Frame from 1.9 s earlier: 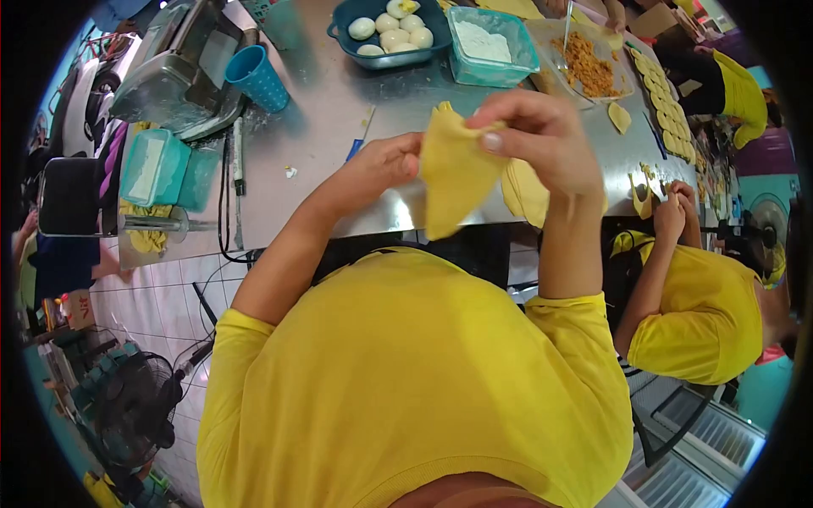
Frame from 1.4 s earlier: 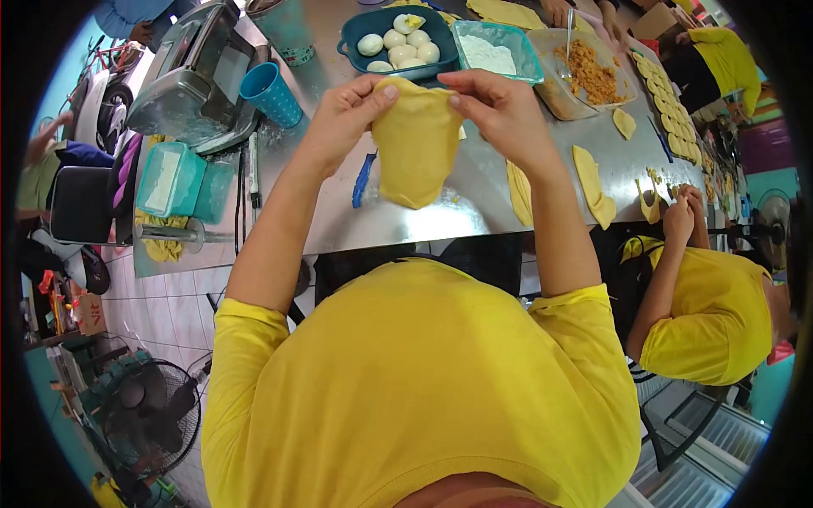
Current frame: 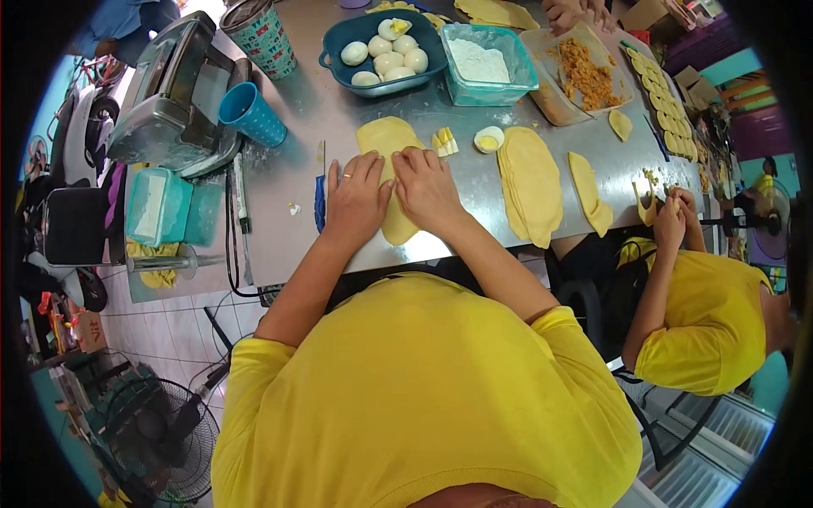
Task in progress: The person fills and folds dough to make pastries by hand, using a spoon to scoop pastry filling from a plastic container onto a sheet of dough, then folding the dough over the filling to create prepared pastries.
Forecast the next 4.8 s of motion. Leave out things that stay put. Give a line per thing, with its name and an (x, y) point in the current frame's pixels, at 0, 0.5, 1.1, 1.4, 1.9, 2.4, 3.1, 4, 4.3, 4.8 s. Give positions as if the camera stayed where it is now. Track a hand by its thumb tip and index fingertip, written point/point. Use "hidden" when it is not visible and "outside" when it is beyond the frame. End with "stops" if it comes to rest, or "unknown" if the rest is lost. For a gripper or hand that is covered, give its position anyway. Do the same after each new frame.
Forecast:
yellow dough sheet: (391, 171) (401, 184) (400, 181) (405, 174) (402, 168) (392, 171) (375, 147) (381, 163) stops
left hand: (388, 185)/(383, 159) (379, 176)/(380, 156) (384, 140)/(379, 129) (386, 135)/(365, 111) (365, 121)/(394, 118) (373, 137)/(401, 139) (355, 112)/(363, 108) (392, 216)/(381, 213) (388, 210)/(385, 200) (395, 236)/(396, 204)
right hand: (401, 179)/(398, 162) (399, 152)/(396, 141) (393, 135)/(397, 131) (404, 127)/(395, 116) (415, 133)/(402, 102) (410, 146)/(404, 121) (396, 73)/(392, 77) (394, 186)/(400, 184) (395, 181)/(398, 179) (406, 219)/(401, 191)

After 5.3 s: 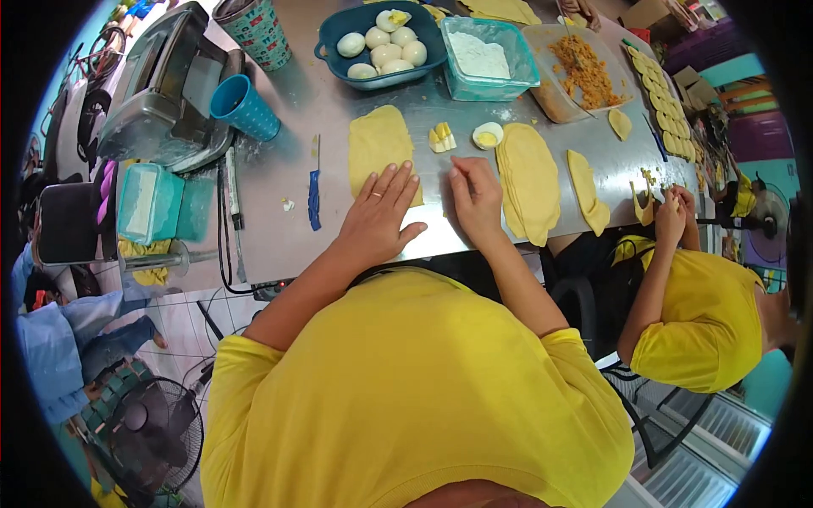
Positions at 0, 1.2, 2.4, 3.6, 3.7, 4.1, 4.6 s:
metal spoon: hidden hidden (600, 70) (604, 84) (611, 82) (613, 94) (575, 96)
boiled egg wedge: (447, 136) (389, 201) (392, 196) (393, 194) (393, 194) (394, 194) hidden
left hand: (423, 224)/(414, 178) (388, 248)/(387, 217) (398, 197)/(388, 159) unknown
right hand: (452, 174)/(451, 161) (398, 210)/(400, 202) (603, 69)/(604, 77) (606, 70)/(598, 77) (610, 71)/(600, 76) (628, 83)/(620, 82) (610, 100)/(606, 89)

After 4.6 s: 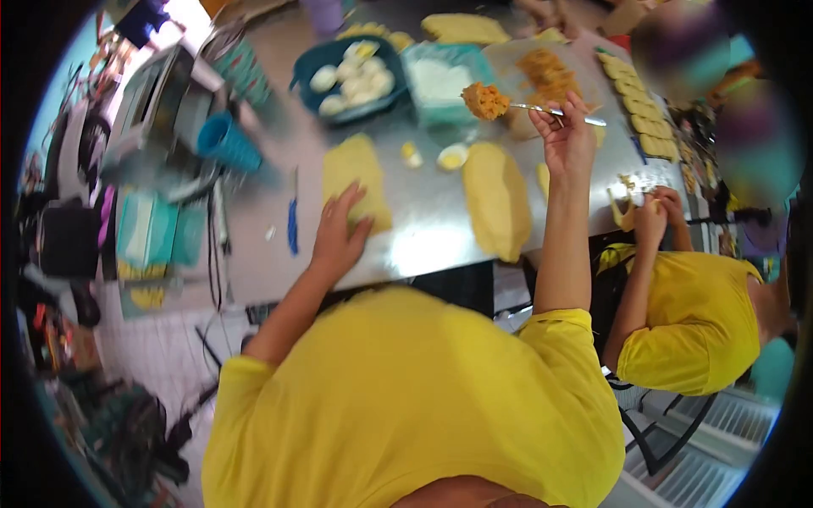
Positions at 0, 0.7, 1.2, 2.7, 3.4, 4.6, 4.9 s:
metal spoon: (533, 108) (420, 171) (420, 170) (567, 114) (577, 111) (420, 186) (427, 188)
left hand: (366, 219)/(357, 186) (361, 207)/(364, 189) (358, 210)/(363, 194) (347, 214)/(347, 200) (364, 207)/(363, 192) stops
right hand: (568, 107)/(565, 97) (415, 163)/(407, 158) (415, 163)/(407, 158) (575, 103)/(572, 100) (600, 129)/(597, 125) (453, 170)/(447, 161) (463, 175)/(457, 168)

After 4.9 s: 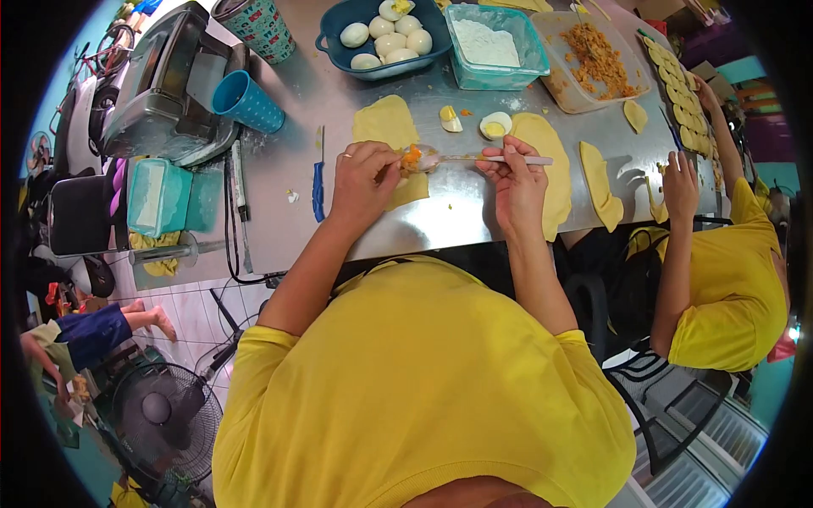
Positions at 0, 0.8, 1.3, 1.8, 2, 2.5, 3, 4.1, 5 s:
yellow dough sheet: (390, 137) (389, 141) (391, 143) (387, 139) (386, 146) (384, 142) (385, 139) (390, 153) (388, 158)
metal spoon: (473, 157) (551, 133) (598, 99) stops
left hand: (399, 166)/(394, 157) (395, 173)/(388, 155) (394, 171)/(392, 164) (398, 176)/(399, 165) (372, 178)/(373, 163) (382, 170)/(378, 157) (385, 167)/(380, 154) (372, 160)/(375, 147) (375, 162)/(373, 164)
right hand: (510, 147)/(503, 138) (593, 146)/(587, 136) (608, 99)/(609, 96) (422, 193)/(426, 180) (416, 182)/(421, 177) (412, 161)/(407, 158) (414, 151)/(412, 148) (381, 117)/(383, 108) (376, 129)/(376, 122)

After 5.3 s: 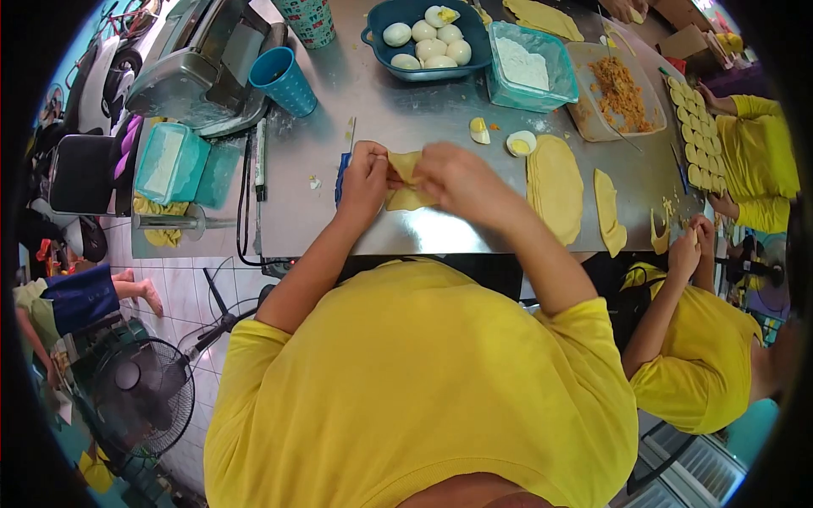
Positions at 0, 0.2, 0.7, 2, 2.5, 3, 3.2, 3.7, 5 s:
yellow dough sheet: (405, 179) (420, 177) (421, 179) (412, 178) (406, 173) (417, 181) (415, 181) (414, 180) (425, 188)
left hand: (390, 157)/(389, 149) (417, 179)/(400, 155) (424, 192)/(406, 155) (386, 188)/(382, 168) (381, 195)/(388, 157) (378, 181)/(390, 152) (382, 204)/(388, 178) (361, 180)/(356, 180) (297, 191)/(293, 161)
right hand: (424, 189)/(422, 180) (434, 226)/(428, 214) (454, 181)/(446, 153) (429, 214)/(417, 199) (401, 205)/(395, 189) (455, 182)/(451, 159) (450, 199)/(449, 177) (441, 217)/(433, 202) (335, 199)/(336, 188)

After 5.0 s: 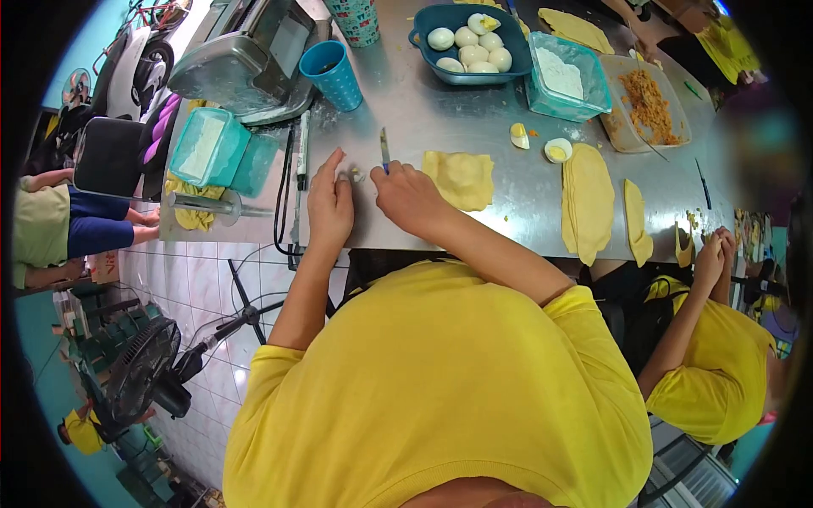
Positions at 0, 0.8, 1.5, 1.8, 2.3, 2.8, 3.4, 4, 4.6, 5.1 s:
blue-handled knife: (386, 160) (557, 203) (566, 205) (566, 209) (546, 186) (454, 179) (438, 213) (493, 198) (506, 117) (488, 130)
left hand: (341, 182)/(339, 152) (611, 168)/(633, 136) (616, 159)/(612, 140) (660, 114)/(678, 88) (445, 155)/(451, 135) (431, 206)/(434, 184) (421, 207)/(425, 195) (467, 232)/(481, 194) (479, 232)/(480, 192) (459, 197)/(452, 159)
right hand: (379, 193)/(381, 182) (536, 217)/(546, 204) (536, 222)/(547, 209) (538, 221)/(549, 207) (538, 211)/(538, 187) (452, 189)/(457, 183) (435, 194)/(436, 178) (502, 204)/(488, 198) (500, 143)/(499, 147) (463, 136)/(462, 130)

